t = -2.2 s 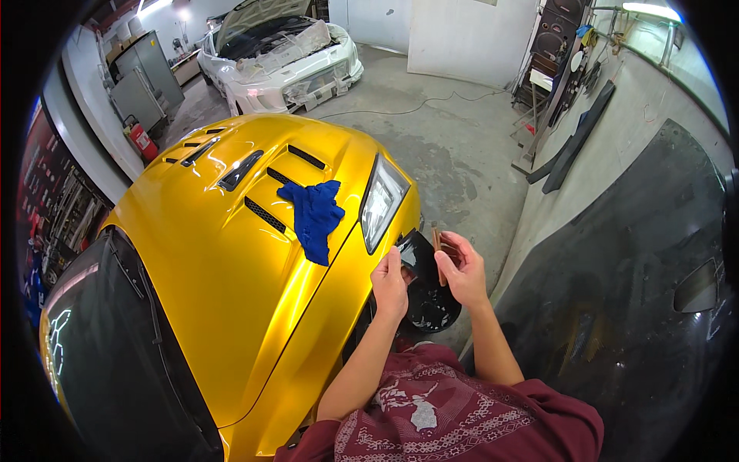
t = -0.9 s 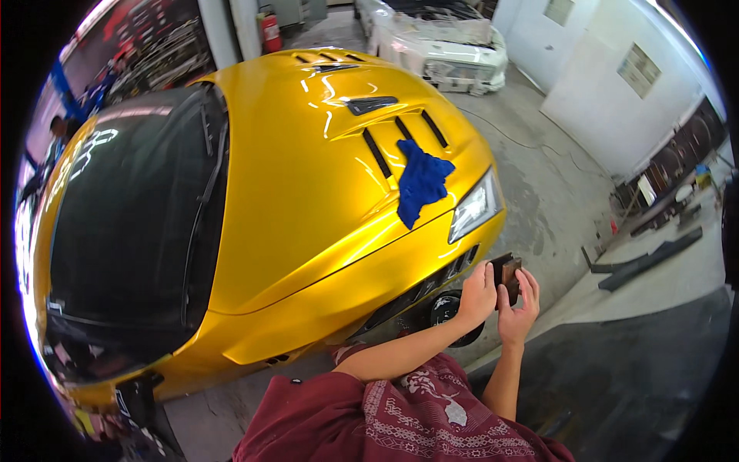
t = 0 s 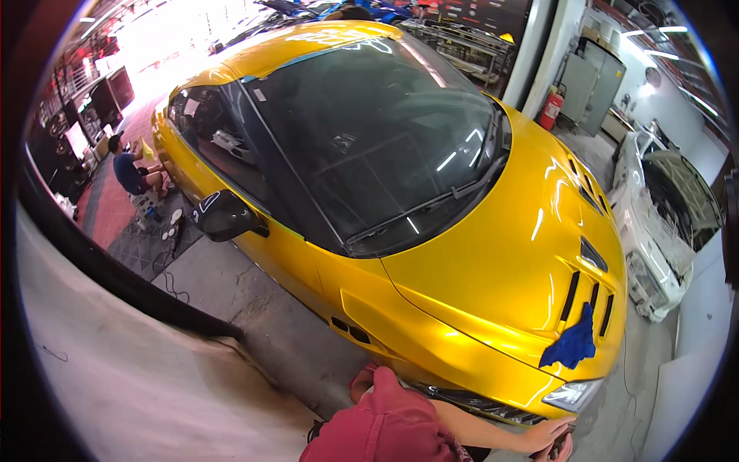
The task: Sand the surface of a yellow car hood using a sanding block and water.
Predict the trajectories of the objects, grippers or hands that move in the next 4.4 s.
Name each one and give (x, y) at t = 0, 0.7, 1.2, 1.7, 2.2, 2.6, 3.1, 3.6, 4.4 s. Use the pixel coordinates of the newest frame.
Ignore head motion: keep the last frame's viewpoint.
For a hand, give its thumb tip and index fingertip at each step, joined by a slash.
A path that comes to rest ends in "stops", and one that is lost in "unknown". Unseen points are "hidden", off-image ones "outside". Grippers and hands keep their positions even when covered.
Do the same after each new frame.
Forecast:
black sandpaper sheet: (558, 445) (561, 425) (564, 413) (563, 409) (557, 408) (565, 396) (551, 400) (554, 397) (562, 395)
left hand: (566, 425)/(570, 418) (567, 411)/(573, 405) (569, 404)/(577, 399) (569, 399)/(576, 394) (567, 390)/(572, 385) (569, 381)/(571, 375) (566, 367)/(566, 366) (570, 366)/(575, 365) (573, 376)/(576, 376)
right hand: (556, 439)/(568, 434) (559, 421)/(574, 414) (560, 414)/(574, 407) (558, 409)/(572, 404) (547, 412)/(567, 400) (557, 406)/(569, 397) (540, 406)/(561, 390) (540, 407)/(563, 393) (551, 407)/(564, 399)

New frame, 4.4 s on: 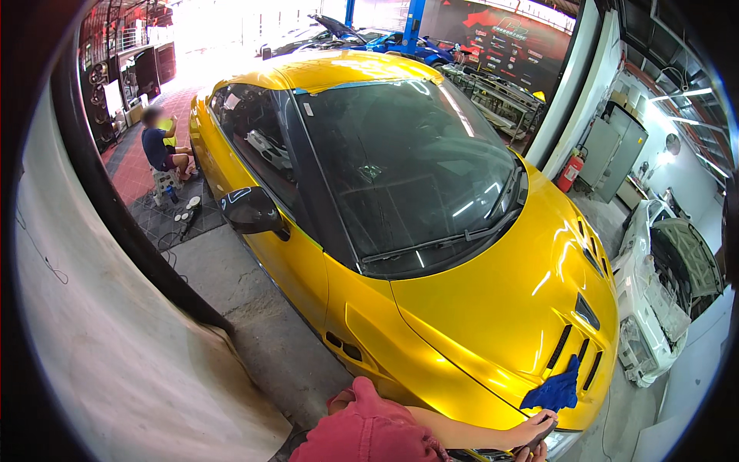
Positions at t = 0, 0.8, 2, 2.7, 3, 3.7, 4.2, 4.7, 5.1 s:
left hand: (553, 419)/(555, 420) (540, 423)/(536, 425) (549, 430)/(552, 432) (552, 431)/(556, 430) (549, 431)/(553, 430) (552, 438)/(560, 432) (559, 426)/(566, 428) (555, 425)/(559, 429) (541, 431)/(537, 433)
right hand: (527, 447)/(540, 442) (540, 452)/(549, 448) (533, 444)/(548, 442) (527, 446)/(546, 443) (526, 446)/(544, 442) (534, 448)/(546, 446) (538, 452)/(549, 449) (525, 452)/(536, 448) (515, 449)/(526, 453)

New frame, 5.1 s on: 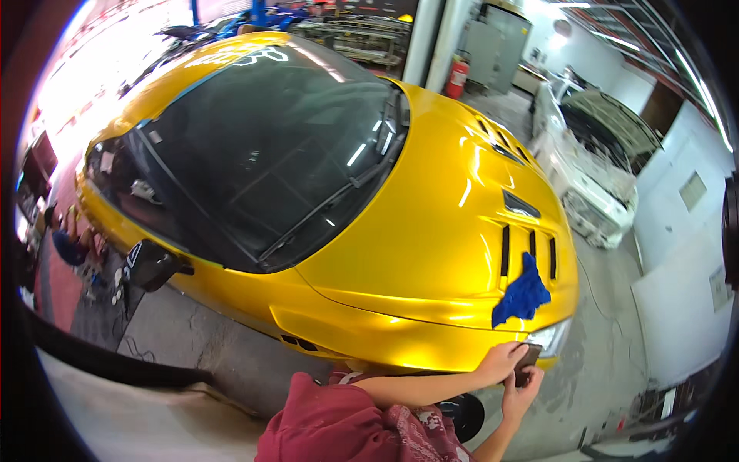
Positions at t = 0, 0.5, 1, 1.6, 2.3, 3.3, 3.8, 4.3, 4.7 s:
black sandpaper sheet: (528, 359) (515, 377) (491, 395) hidden hidden (413, 458) (417, 441) (427, 440) (425, 414)
left hand: (525, 347)/(523, 349) (515, 364)/(512, 371) (492, 391)/(480, 395) (425, 423)/(415, 424) (423, 426)/(418, 427) (389, 201)/(389, 199) (397, 209)/(396, 200) (397, 206)/(392, 200) (403, 207)/(394, 196)
right hand: (508, 373)/(522, 373) (498, 383)/(516, 384) (483, 398)/(493, 400) (440, 423)/(440, 427) (408, 423)/(411, 428) (421, 446)/(425, 450) (414, 436)/(423, 439) (417, 438)/(431, 438) (415, 416)/(428, 417)

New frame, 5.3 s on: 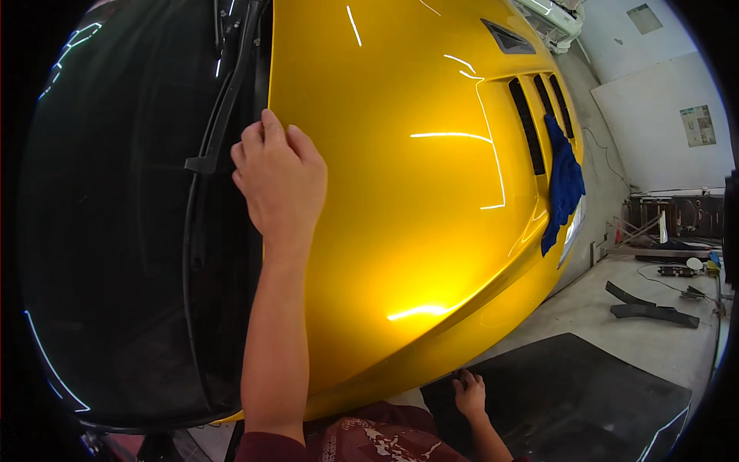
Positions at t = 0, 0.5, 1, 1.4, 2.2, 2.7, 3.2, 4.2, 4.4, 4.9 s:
black sandpaper sheet: (460, 377) (591, 251) (394, 54) (380, 32) (369, 18) outside (359, 29) (360, 34) (346, 16) (349, 68)
left hand: (296, 131)/(271, 116) (268, 95)/(269, 112) (265, 90)/(258, 111) (275, 97)/(273, 120) (280, 109)/(278, 114) (291, 105)/(288, 111) (282, 108)/(278, 120) (282, 106)/(278, 114) (278, 111)/(273, 118) (275, 112)/(272, 118)
right hand: (458, 381)/(464, 371) (579, 254)/(587, 234) (396, 66)/(391, 41) (386, 39)/(379, 21) (376, 22)/(370, 8) (375, 5)/outside (374, 37)/(364, 21) (367, 39)/(359, 20) (353, 33)/(345, 15) (355, 65)/(347, 46)

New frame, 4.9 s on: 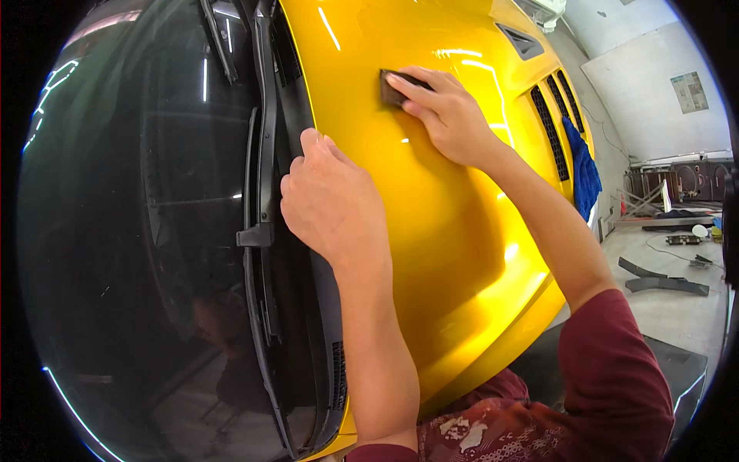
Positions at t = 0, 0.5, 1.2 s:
black sandpaper sheet: (396, 89) (411, 74) (391, 59)
right hand: (403, 86)/(390, 63) (407, 72)/(392, 47) (400, 70)/(386, 46)

